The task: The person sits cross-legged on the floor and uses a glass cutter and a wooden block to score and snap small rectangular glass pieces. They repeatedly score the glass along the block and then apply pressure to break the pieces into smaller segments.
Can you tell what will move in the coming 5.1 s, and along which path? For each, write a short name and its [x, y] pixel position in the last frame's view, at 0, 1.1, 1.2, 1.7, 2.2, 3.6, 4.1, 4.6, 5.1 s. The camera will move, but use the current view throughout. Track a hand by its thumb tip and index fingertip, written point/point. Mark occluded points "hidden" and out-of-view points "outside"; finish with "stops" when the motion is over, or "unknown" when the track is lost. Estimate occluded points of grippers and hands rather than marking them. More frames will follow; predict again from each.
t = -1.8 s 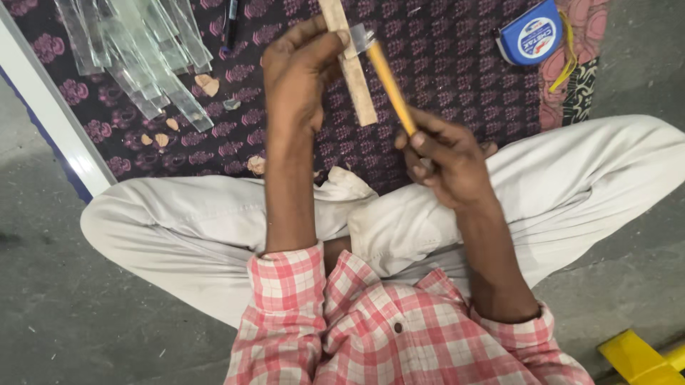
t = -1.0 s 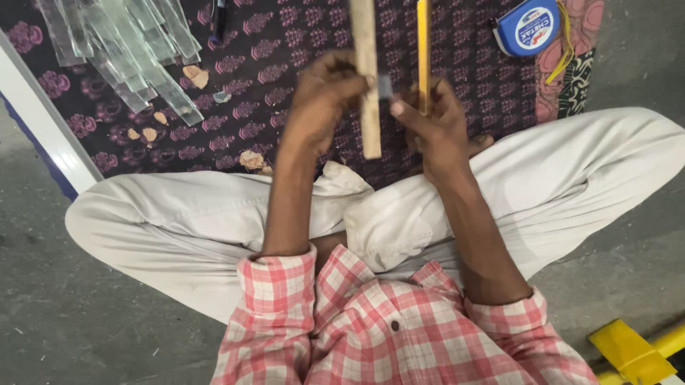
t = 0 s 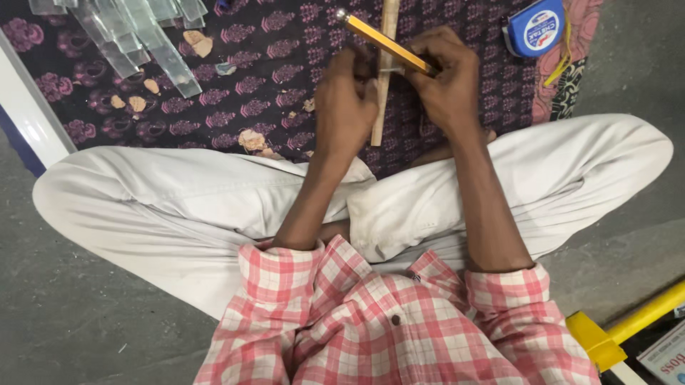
wooden block: [384, 70] [379, 77] [379, 80] [378, 76] [343, 23] [325, 4] [323, 2] outside [325, 3]
yellow glass cutter: [394, 47] [475, 126] [472, 124] [435, 79] [394, 11] [402, 3] [371, 12] outside [390, 3]
small glass piece: [392, 64] [389, 67] [387, 70] [388, 64] outside outside outside outside outside
left hand: [375, 84]/[361, 57] [378, 63]/[367, 68] [379, 63]/[368, 67] [381, 63]/[367, 60] outside outside outside outside outside
right hand: [406, 70]/[409, 54] [471, 161]/[451, 155] [470, 156]/[450, 150] [427, 102]/[410, 100] [393, 32]/[376, 38] [400, 40]/[392, 36] [390, 47]/[386, 48] [410, 45]/[403, 43] [391, 46]/[392, 45]

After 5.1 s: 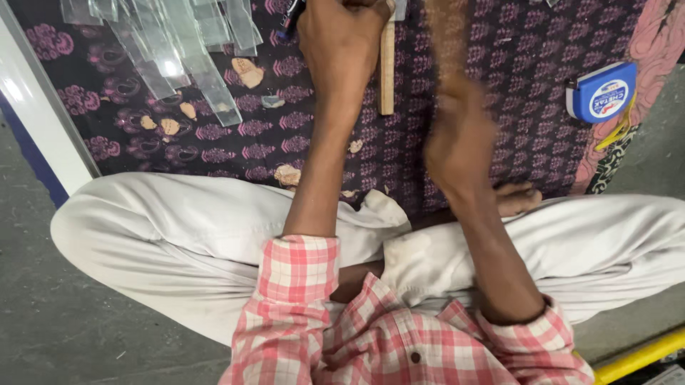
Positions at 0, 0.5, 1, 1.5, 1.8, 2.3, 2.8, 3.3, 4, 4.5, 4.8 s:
wooden block: [387, 45] [383, 50] [378, 40] [378, 42] [383, 41] [375, 33] outside outside outside [364, 93] [368, 83]
yellow glass cutter: [451, 56] [452, 56] [498, 60] [488, 62] [429, 56] [447, 37] [487, 25] [473, 19] stops
small glass piece: [398, 11] [393, 17] [389, 7] [389, 5] [395, 3] outside outside hidden hidden hidden hidden
left hand: [385, 1]/[365, 3] [383, 1]/[369, 4] [376, 2]/[365, 2] [376, 5]/[365, 3] [375, 8]/[367, 4] outside outside [310, 66]/[300, 42] [298, 62]/[293, 48] [301, 63]/[294, 44] [307, 62]/[300, 42]
right hand: [449, 99]/[445, 96] [463, 87]/[452, 91] [484, 105]/[473, 95] [482, 111]/[470, 101] [446, 93]/[442, 90] [456, 74]/[453, 69] [504, 56]/[513, 51] [403, 83]/[419, 68] [454, 58]/[463, 39] [467, 62]/[482, 58] [389, 99]/[386, 10]

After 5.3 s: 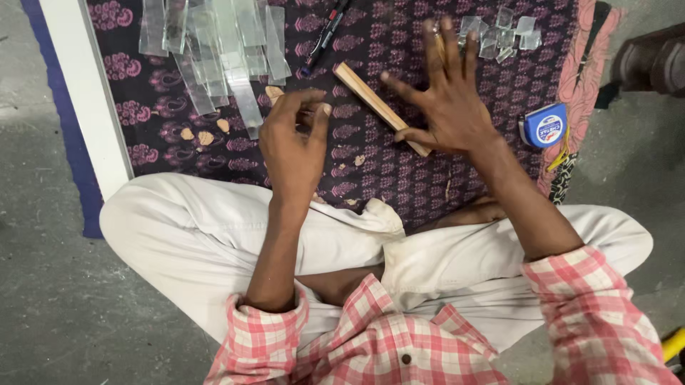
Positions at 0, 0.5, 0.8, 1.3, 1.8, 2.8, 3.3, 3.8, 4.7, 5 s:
wooden block: [382, 109] [379, 132] [379, 132] [379, 132] [431, 131] [446, 147] [457, 142] [452, 184] [355, 128] [326, 131]
clear glass strip: hidden hidden hidden hidden [318, 92] [386, 147] [391, 146] [396, 144] stops
left hand: [325, 107]/[319, 95] [320, 108]/[315, 95] [205, 84]/[203, 81] [244, 87]/[218, 89] [306, 120]/[300, 124] [369, 174]/[359, 148] [381, 161]/[377, 138] [377, 157]/[357, 123] [370, 157]/[368, 121] [366, 162]/[362, 123]
right hand: [399, 136]/[385, 70] [405, 113]/[432, 48] [413, 137]/[421, 131] [421, 153]/[432, 159] [434, 134]/[435, 124] [449, 154]/[433, 138] [465, 156]/[460, 142] [448, 138]/[446, 135] [378, 168]/[392, 168] [374, 164]/[392, 168]

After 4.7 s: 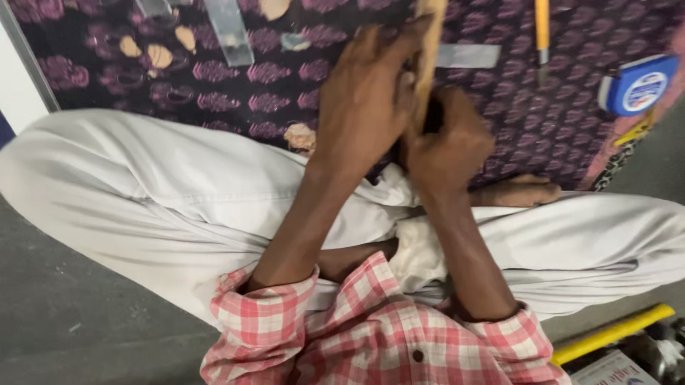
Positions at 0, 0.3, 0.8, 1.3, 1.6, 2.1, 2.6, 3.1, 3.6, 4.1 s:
wooden block: [427, 59] [379, 52] [365, 32] [393, 29] [425, 60] [436, 66] [402, 47] [389, 11] outside outside
yellow glass cutter: [542, 16] [542, 16] [542, 16] [542, 16] [542, 16] [564, 139] [486, 125] [450, 118] [453, 106] [458, 97]
left hand: [403, 78]/[422, 16] [396, 83]/[409, 16] [397, 75]/[401, 17] [409, 81]/[410, 25] [418, 76]/[415, 46] [419, 80]/[413, 54] [412, 69]/[405, 50] [413, 67]/[409, 36] [413, 71]/[412, 35] [409, 71]/[414, 26]
right hand: [411, 96]/[430, 101] [405, 86]/[429, 99] [411, 85]/[430, 99] [423, 101]/[444, 94] [498, 108]/[515, 98] [547, 125]/[553, 117] [467, 109]/[477, 74] [432, 91]/[441, 60] [434, 85]/[437, 58] [431, 74]/[436, 50]

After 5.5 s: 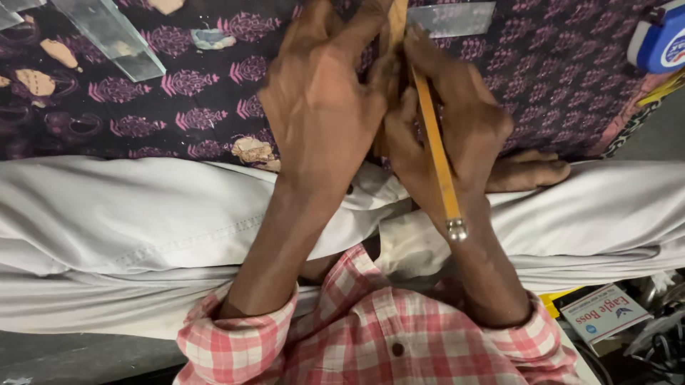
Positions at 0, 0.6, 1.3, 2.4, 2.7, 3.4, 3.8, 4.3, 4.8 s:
wooden block: [392, 56] [396, 53] [403, 50] [407, 41] [400, 33] [408, 46] [426, 34] [441, 43] [434, 43]
yellow glass cutter: [432, 130] [447, 147] [441, 155] [434, 142] [423, 128] [489, 165] [438, 155] [442, 147] [496, 132]
clear glass strip: [441, 20] [441, 20] [441, 20] [441, 20] [441, 20] [441, 20] [441, 20] [445, 29] [444, 37]
left hand: [382, 58]/[380, 2] [391, 66]/outside [391, 62]/[385, 8] [396, 58]/outside [390, 57]/outside [399, 66]/outside [421, 76]/outside [430, 75]/outside [407, 70]/outside
right hand: [409, 84]/[419, 39] [424, 116]/[431, 69] [413, 108]/[425, 61] [413, 101]/[427, 61] [408, 91]/[415, 57] [444, 117]/[457, 81] [407, 125]/[421, 121] [419, 118]/[431, 108] [460, 94]/[486, 53]

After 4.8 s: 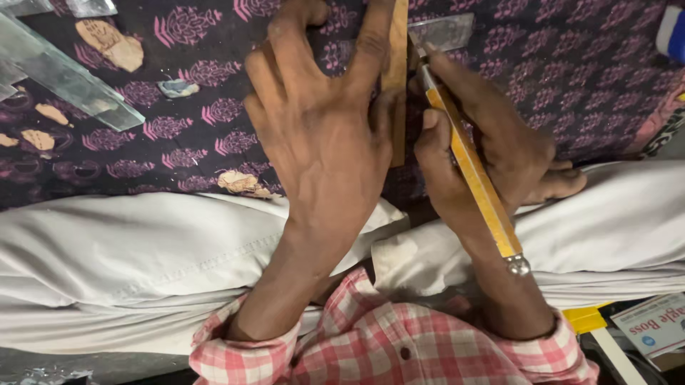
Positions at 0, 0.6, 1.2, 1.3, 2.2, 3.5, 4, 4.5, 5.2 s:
wooden block: [395, 62] [396, 72] [411, 95] [404, 86] [437, 74] [432, 60] [424, 51] [430, 48] [428, 45]
yellow glass cutter: [466, 155] [452, 169] [493, 202] [494, 188] [440, 157] [493, 136] [477, 148] [480, 159] [478, 146]
clear glass strip: [423, 35] [423, 35] [423, 35] [423, 35] [443, 46] [451, 21] stops
left hand: [375, 88]/[382, 4] [388, 90]/[389, 19] [398, 107]/[400, 33] [393, 107]/[395, 28] [409, 97]/[426, 35] [404, 87]/[427, 10] [416, 74]/[427, 11] [410, 85]/outside [409, 74]/outside
right hand: [431, 111]/[453, 67] [414, 94]/[424, 70] [444, 130]/[451, 98] [446, 133]/[456, 106] [404, 131]/[427, 107] [456, 85]/[471, 55] [440, 81]/[462, 56] [449, 95]/[471, 64] [446, 73]/[465, 54]

